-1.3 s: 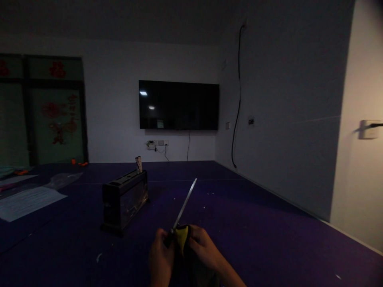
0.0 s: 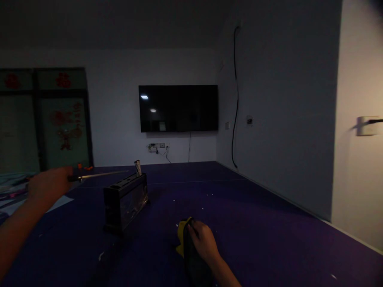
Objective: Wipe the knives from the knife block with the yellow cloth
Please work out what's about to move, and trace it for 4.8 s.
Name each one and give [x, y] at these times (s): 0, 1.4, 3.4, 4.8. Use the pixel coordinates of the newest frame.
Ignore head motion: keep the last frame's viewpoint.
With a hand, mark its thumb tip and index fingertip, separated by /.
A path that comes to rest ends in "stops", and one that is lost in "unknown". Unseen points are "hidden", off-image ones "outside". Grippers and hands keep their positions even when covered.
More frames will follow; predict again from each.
slim black-handled knife: [93, 175] [129, 163] [128, 164] [221, 164]
cleaver with pale patterned handle: [138, 168] [138, 168] [139, 162] [227, 169]
black knife block: [126, 202] [126, 202] [128, 195] [225, 195]
yellow and grey cloth: [189, 249] [184, 239] [183, 243] [183, 243]
left hand: [77, 179]/[75, 179] [131, 155]/[133, 161] [120, 184]/[105, 186] [134, 173]/[135, 174]
right hand: [189, 224]/[188, 233] [187, 229]/[185, 236] [194, 223]/[193, 210] [226, 188]/[249, 181]

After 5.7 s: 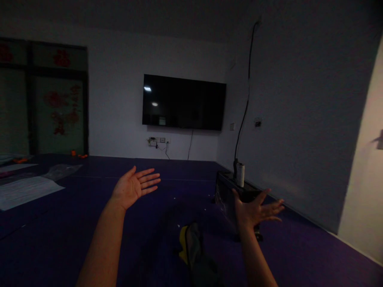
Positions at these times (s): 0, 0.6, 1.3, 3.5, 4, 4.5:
yellow and grey cloth: [194, 252] [198, 258] [259, 251] stops
left hand: [139, 165]/[154, 171] [152, 182]/[151, 168] [147, 183]/[143, 172] unknown
right hand: [235, 189]/[270, 189] [193, 250]/[189, 240] [266, 224]/[266, 219] unknown

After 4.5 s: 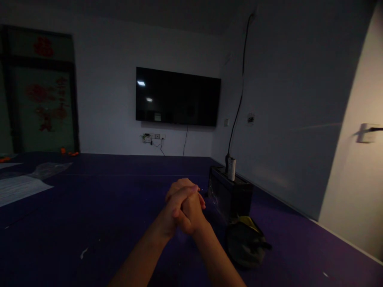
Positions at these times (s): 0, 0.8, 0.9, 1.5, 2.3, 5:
slim black-handled knife: [227, 163] [227, 163] [227, 163] [227, 163] hidden [111, 159]
cleaver with pale patterned handle: [232, 169] [232, 169] [232, 169] [232, 169] hidden [125, 158]
black knife block: [230, 196] [230, 196] [230, 196] [227, 195] hidden [108, 197]
yellow and grey cloth: [246, 242] [246, 242] [246, 242] [246, 242] [246, 242] [208, 206]
left hand: [195, 187]/[201, 194] [98, 165]/[98, 166] [101, 163]/[101, 167] [90, 166]/[102, 165] [111, 159]/[122, 163] [104, 178]/[73, 176]
right hand: [171, 217]/[163, 202] [230, 178]/[261, 179] [229, 179]/[261, 180] [227, 181]/[258, 186] unknown

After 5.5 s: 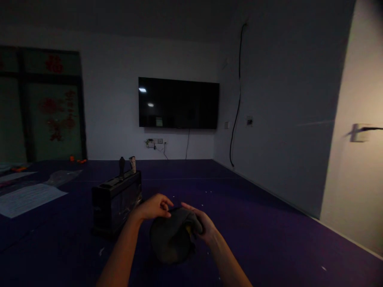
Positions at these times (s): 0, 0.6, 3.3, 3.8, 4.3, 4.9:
cleaver with pale patterned handle: [133, 164] [133, 164] [170, 221] [182, 202] [172, 209] [169, 212]
yellow and grey cloth: [175, 235] [173, 244] hidden hidden [188, 240] [187, 239]
left hand: [174, 220]/[174, 207] [168, 205]/[167, 201] [175, 253]/[189, 237] [186, 244]/[180, 235] [185, 239]/[182, 242] [183, 238]/[180, 240]
right hand: [187, 212]/[181, 206] [181, 221]/[176, 218] unknown

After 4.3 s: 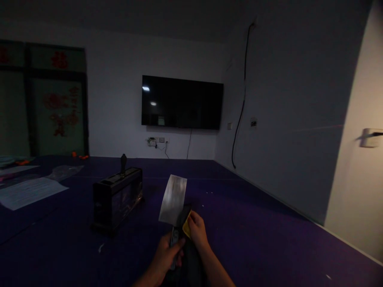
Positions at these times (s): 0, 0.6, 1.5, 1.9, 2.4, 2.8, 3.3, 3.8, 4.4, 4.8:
cleaver with pale patterned handle: [174, 207] [170, 210] [172, 210] [169, 208] [174, 209] [177, 212] [184, 216] [182, 216] [180, 207] [178, 207]
yellow and grey cloth: [189, 239] [188, 239] [185, 234] [183, 234] [185, 232] [189, 232] [200, 226] [197, 228] [188, 230] [188, 233]
left hand: [185, 238]/[182, 242] [183, 237]/[180, 239] [182, 238]/[178, 243] [179, 234]/[176, 241] [183, 240]/[178, 244] [184, 244]/[178, 242] [185, 253]/[180, 250] [184, 251]/[179, 248] [184, 246]/[179, 247] [184, 241]/[180, 253]
right hand: [187, 214]/[183, 216] [187, 219]/[183, 208] [185, 225]/[172, 217] [178, 228]/[167, 222] [184, 226]/[172, 219] [191, 221]/[179, 210] [207, 215]/[198, 198] [203, 217]/[192, 202] [186, 231]/[172, 219] [181, 236]/[166, 225]

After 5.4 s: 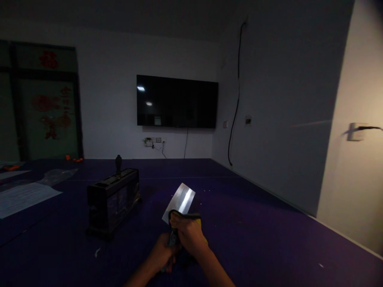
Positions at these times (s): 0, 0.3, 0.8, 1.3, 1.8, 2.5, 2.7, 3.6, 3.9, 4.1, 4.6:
cleaver with pale patterned handle: [178, 206] [179, 213] [180, 216] [178, 213] [185, 219] [189, 221] [186, 221] [185, 220] [188, 207] [186, 206] [182, 206]
yellow and grey cloth: [186, 229] [189, 223] [193, 223] [191, 225] [200, 225] [206, 223] [204, 220] [204, 223] [199, 227] [196, 229] [194, 229]
left hand: [184, 242]/[179, 247] [183, 247]/[179, 244] [184, 249]/[181, 247] [184, 247]/[180, 246] [183, 255]/[183, 252] [184, 258]/[182, 255] [185, 257]/[182, 254] [182, 257]/[182, 254] [185, 253]/[181, 252] [186, 249]/[182, 252] [183, 247]/[181, 250]
right hand: [180, 229]/[167, 221] [187, 218]/[176, 210] [194, 217]/[183, 203] [190, 221]/[177, 209] [203, 214]/[194, 198] [208, 212]/[202, 196] [202, 214]/[194, 199] [198, 213]/[190, 201] [187, 219]/[176, 208] [179, 223]/[169, 214] [171, 226]/[164, 220]

